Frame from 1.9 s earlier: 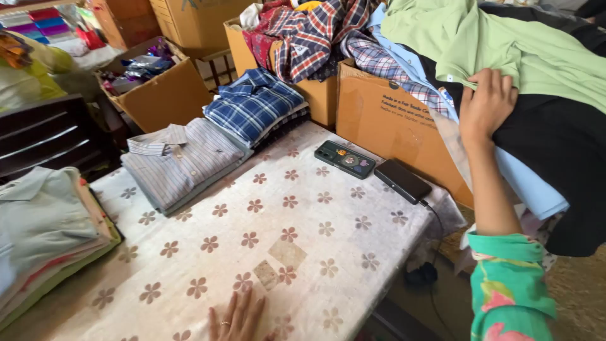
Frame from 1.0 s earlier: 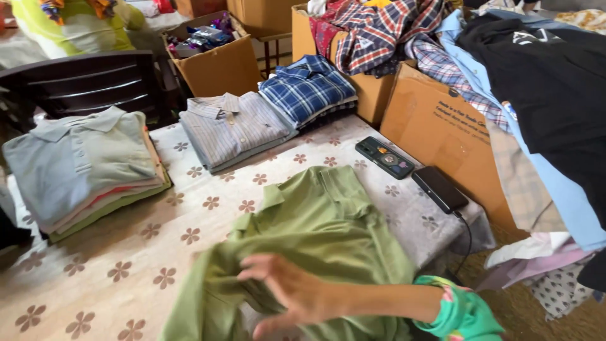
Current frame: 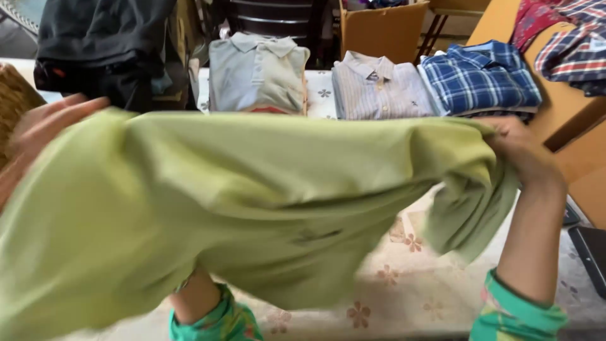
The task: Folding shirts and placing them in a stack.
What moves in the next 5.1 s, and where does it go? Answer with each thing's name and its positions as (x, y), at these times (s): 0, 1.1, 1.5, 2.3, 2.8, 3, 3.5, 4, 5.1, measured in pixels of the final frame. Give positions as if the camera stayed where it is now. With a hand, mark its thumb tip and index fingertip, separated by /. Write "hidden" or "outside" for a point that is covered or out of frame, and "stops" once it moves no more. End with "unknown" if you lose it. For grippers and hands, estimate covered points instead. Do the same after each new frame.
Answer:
light green polo shirt: (256, 189) (330, 218) (347, 275) (334, 250) (325, 239) (323, 228) (324, 223) (332, 224) (329, 233)
left hand: (233, 175)/(211, 141) (367, 293)/(370, 290) unknown
right hand: (472, 138)/(453, 133) (437, 191)/(432, 183) (575, 211)/(559, 209) (482, 200)/(490, 191) (399, 195)/(406, 172) (404, 173)/(405, 151) (403, 157)/(411, 141) (492, 224)/(494, 214) (507, 260)/(505, 253)

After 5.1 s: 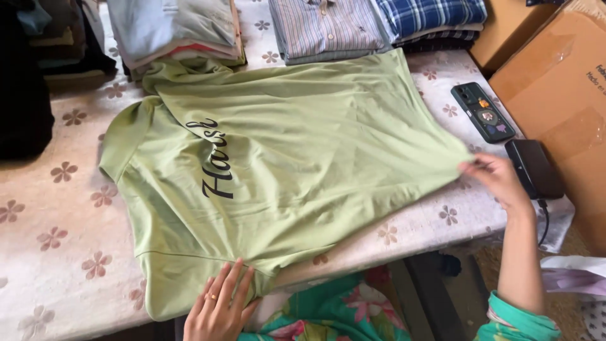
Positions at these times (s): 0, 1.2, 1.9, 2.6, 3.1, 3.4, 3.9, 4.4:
light green polo shirt: (289, 170) (305, 190) (292, 166) (296, 151) (289, 137) (292, 135) (291, 134) (289, 141)
left hand: (257, 296)/(248, 267) (171, 142)/(163, 123) (144, 136)/(116, 114) (173, 83)/(162, 68) (170, 77)/(158, 61) (172, 74)/(158, 57) (171, 74)/(156, 57) (175, 81)/(157, 63)
right hand: (461, 172)/(460, 166) (412, 105)/(423, 86) (377, 102)/(389, 79) (379, 84)/(389, 62) (375, 78)/(386, 58) (377, 78)/(387, 59) (376, 77)/(385, 59) (380, 51)/(394, 27)

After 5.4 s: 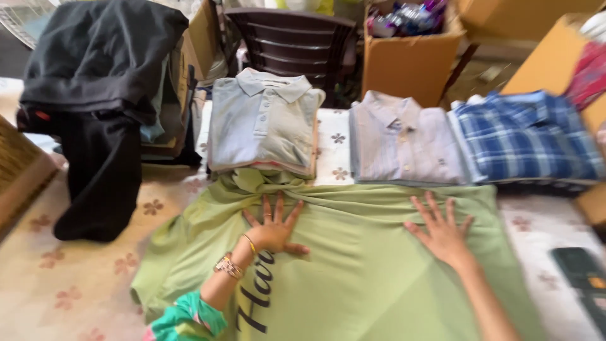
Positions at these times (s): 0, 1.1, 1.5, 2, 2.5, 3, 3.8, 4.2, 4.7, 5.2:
light green polo shirt: (341, 275) (331, 335) (348, 282) (347, 316) outside (348, 297) (341, 287) (354, 298) (351, 294) (346, 281)
left hand: (309, 253)/(299, 202) outside outside outside outside outside/(161, 339) outside (254, 303)/(236, 278) (254, 255)/(248, 237) (245, 249)/(232, 231)
right hand: (407, 227)/(415, 197) outside/(546, 338) outside outside unknown

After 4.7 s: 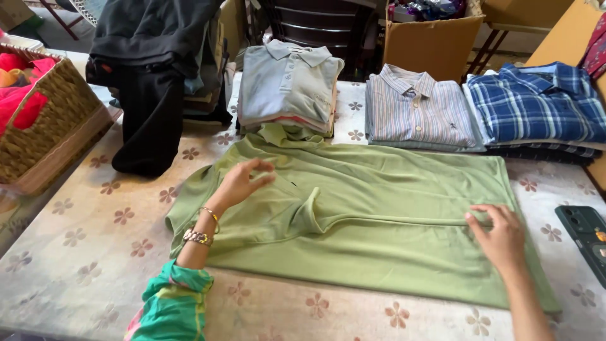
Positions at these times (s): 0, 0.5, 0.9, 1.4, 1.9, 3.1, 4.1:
left hand: (273, 177)/(268, 165) (265, 179)/(254, 165) (250, 175)/(241, 158) (254, 190)/(236, 165) (291, 181)/(253, 120) (164, 112)/(159, 129) (188, 118)/(99, 89)
right hand: (469, 214)/(477, 212) (502, 231)/(508, 227) (507, 221)/(523, 217) (468, 220)/(488, 199) (465, 221)/(487, 199) stops

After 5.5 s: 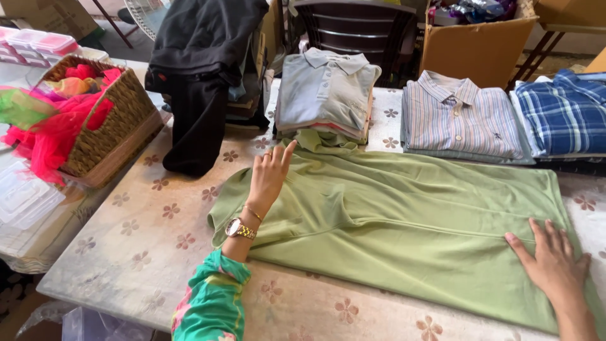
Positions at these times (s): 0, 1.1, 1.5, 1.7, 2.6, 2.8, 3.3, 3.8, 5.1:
light green polo shirt: (388, 227) (388, 227) (388, 227) (388, 227) (388, 227) (388, 227) (372, 212) (379, 217) (369, 208)
left hand: (284, 165)/(290, 141) (268, 230)/(244, 187) (282, 185)/(272, 149) (298, 141)/(272, 103) (302, 128)/(282, 121) (309, 139)/(289, 130) (303, 141)/(295, 136) (304, 149)/(292, 139) (309, 146)/(300, 130)
right hand: (508, 241)/(535, 219) (532, 223)/(583, 205) (509, 225)/(577, 216) (507, 227)/(570, 213) (480, 170)/(528, 142) (476, 166)/(497, 151) (482, 180)/(488, 167) (489, 191)/(500, 182) (484, 188)/(481, 172)

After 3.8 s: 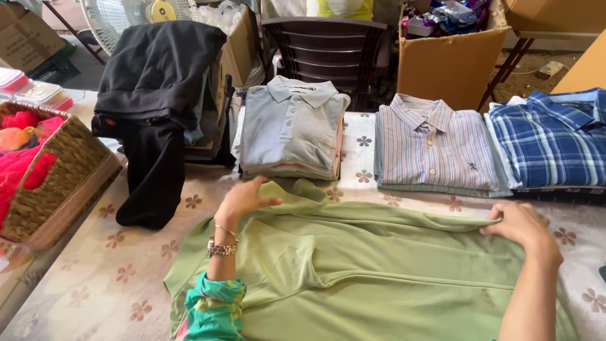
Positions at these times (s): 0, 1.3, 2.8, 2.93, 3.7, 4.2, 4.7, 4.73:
light green polo shirt: (365, 275) (353, 261) (354, 305) (358, 308) (361, 307) (357, 310) (364, 310) (367, 306)
left hand: (277, 195)/(264, 182) (281, 195)/(271, 174) (220, 209)/(224, 200) (214, 206)/(217, 199) (263, 333)/(265, 313) (262, 328)/(267, 308) (261, 232)/(263, 213) (259, 225)/(258, 205)
right hand: (484, 232)/(494, 221) (477, 224)/(473, 204) (543, 278)/(543, 273) (551, 277)/(559, 270) (537, 320)/(540, 313) (537, 315)/(536, 309) (525, 271)/(535, 251) (518, 272)/(532, 248)

